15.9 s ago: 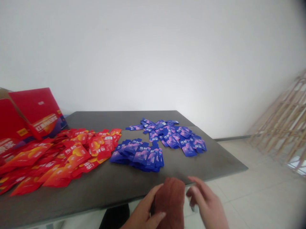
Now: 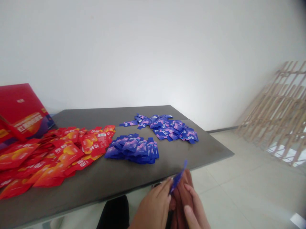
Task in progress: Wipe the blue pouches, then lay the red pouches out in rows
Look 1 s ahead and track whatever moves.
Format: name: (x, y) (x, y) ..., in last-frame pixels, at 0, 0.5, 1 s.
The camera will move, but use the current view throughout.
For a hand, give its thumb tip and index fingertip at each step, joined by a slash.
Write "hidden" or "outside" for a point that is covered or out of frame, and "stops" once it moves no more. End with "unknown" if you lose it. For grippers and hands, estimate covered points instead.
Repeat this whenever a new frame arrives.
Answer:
brown cloth: (182, 198) (175, 178) (187, 179)
blue pouch: (177, 181) (182, 199) (176, 199)
left hand: (171, 200)/(176, 185) (173, 211)/(172, 225) (176, 197)/(187, 200)
right hand: (186, 200)/(186, 188) (192, 197)/(189, 189) (188, 186)/(187, 177)

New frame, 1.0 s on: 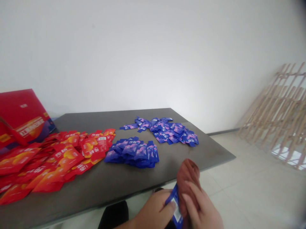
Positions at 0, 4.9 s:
brown cloth: (188, 183) (197, 222)
blue pouch: (176, 205) (165, 156)
left hand: (176, 203)/(187, 205) (178, 212)/(174, 214)
right hand: (188, 190)/(188, 181) (203, 212)/(197, 209)

